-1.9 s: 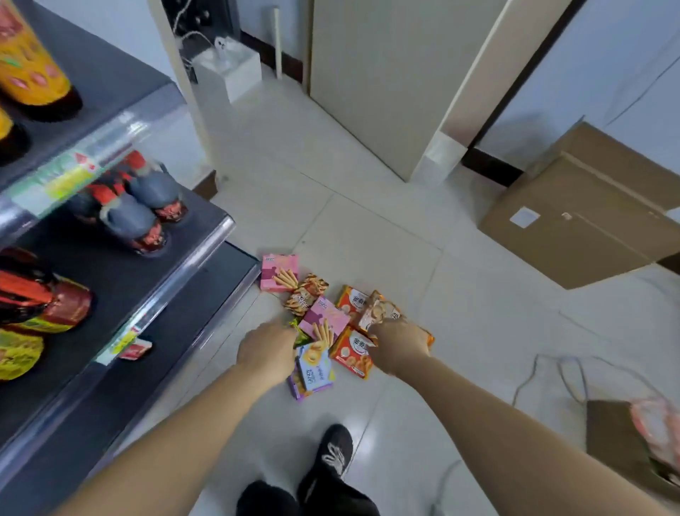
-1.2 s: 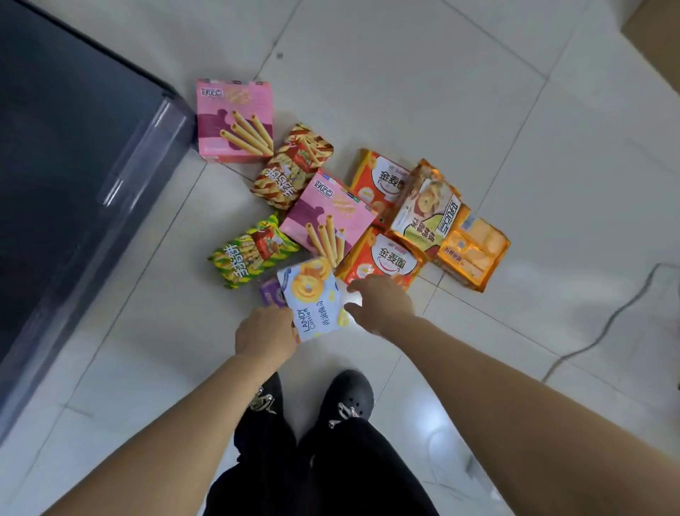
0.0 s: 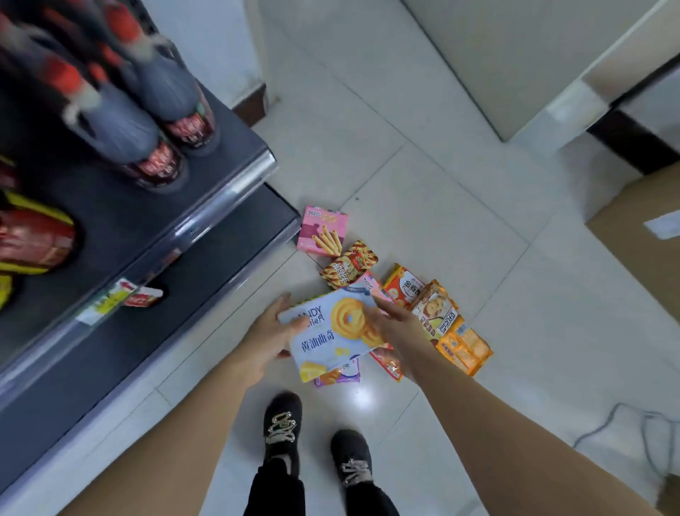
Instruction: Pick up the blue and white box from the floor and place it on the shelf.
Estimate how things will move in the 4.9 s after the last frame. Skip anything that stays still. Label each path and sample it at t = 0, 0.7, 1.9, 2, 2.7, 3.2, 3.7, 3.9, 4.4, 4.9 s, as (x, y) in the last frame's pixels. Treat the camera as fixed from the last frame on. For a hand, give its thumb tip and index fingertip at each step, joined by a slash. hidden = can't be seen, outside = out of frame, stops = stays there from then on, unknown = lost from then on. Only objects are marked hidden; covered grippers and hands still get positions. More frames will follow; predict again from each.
blue and white cookie box: (333, 332) outside hidden hidden hidden hidden hidden hidden hidden hidden
left hand: (309, 317)/(294, 293) outside unknown
right hand: (362, 306)/(367, 299) outside unknown

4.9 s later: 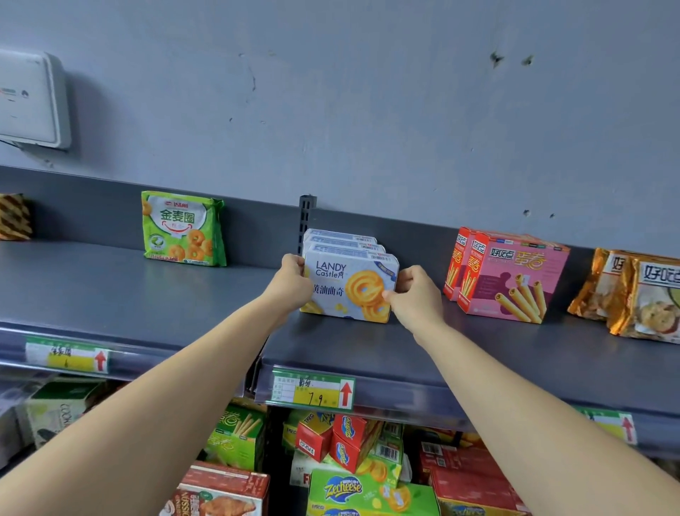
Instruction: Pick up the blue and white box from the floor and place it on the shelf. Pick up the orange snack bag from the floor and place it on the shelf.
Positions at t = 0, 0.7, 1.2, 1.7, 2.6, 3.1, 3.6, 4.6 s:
left hand: (302, 290)/(304, 268) (417, 300)/(420, 272) outside unknown
right hand: (385, 292)/(395, 280) (473, 338)/(484, 317) outside unknown

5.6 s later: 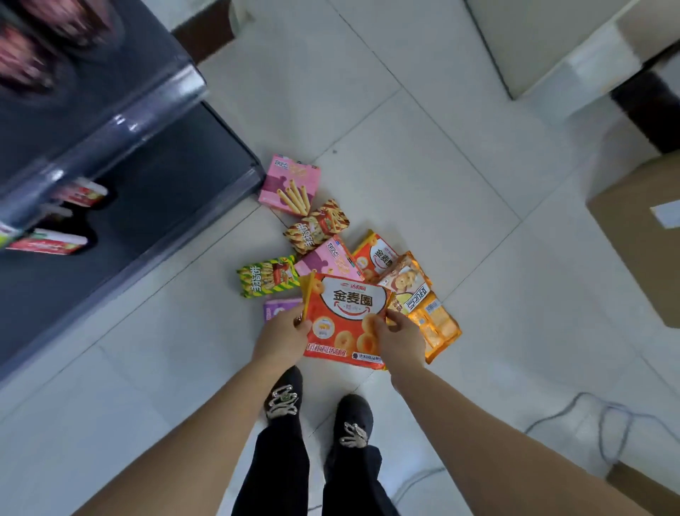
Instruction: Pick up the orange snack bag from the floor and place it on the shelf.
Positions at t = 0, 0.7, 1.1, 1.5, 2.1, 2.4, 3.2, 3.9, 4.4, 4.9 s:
orange ring biscuit bag: (345, 320) outside hidden hidden hidden hidden hidden hidden hidden hidden
left hand: (308, 317)/(314, 310) outside unknown
right hand: (377, 312)/(378, 307) outside unknown

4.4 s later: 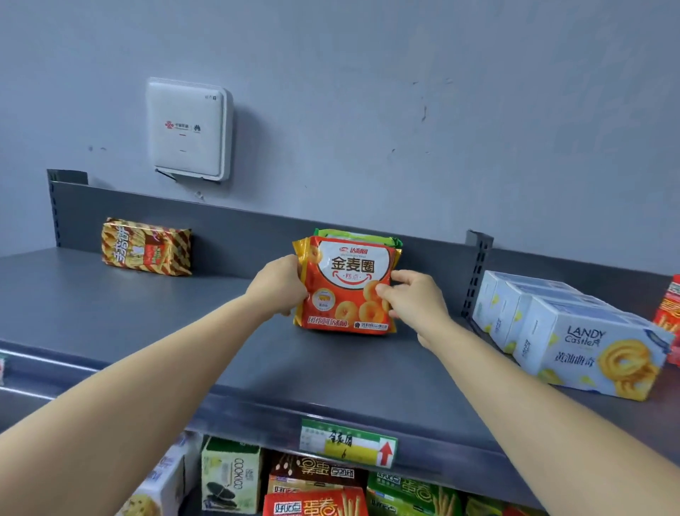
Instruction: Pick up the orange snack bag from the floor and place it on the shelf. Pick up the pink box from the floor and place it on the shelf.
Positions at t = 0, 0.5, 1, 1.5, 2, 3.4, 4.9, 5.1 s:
left hand: (300, 287)/(303, 281) (300, 279)/(298, 269) (333, 276)/(312, 243) (676, 470)/(623, 410) outside unknown
right hand: (376, 282)/(388, 271) (367, 280)/(381, 269) (419, 305)/(425, 290) outside unknown

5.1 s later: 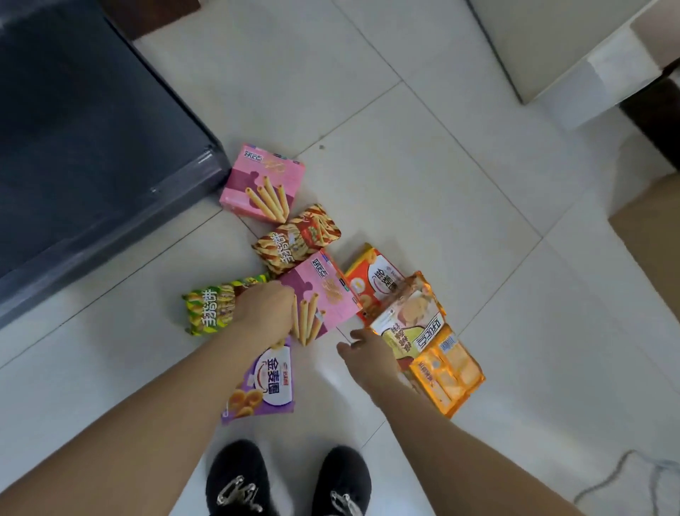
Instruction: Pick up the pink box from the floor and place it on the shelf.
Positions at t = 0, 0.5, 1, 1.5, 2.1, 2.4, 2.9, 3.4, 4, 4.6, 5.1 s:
pink egg roll box: (318, 297) (329, 299) (302, 264) hidden hidden hidden hidden hidden hidden hidden hidden
left hand: (287, 304)/(283, 301) (292, 299)/(290, 274) (190, 286)/(191, 233) unknown
right hand: (339, 342)/(349, 331) (349, 324)/(357, 308) (395, 247)/(386, 227) unknown

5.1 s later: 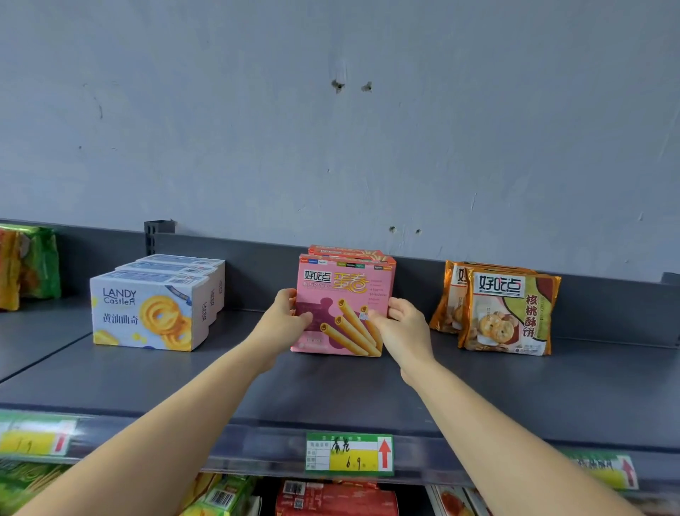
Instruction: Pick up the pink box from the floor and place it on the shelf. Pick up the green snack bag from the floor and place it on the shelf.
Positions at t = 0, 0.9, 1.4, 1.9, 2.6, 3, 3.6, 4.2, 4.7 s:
left hand: (307, 316)/(304, 296) (325, 316)/(315, 277) outside/(586, 468) unknown
right hand: (370, 308)/(379, 297) (436, 364)/(451, 338) outside unknown

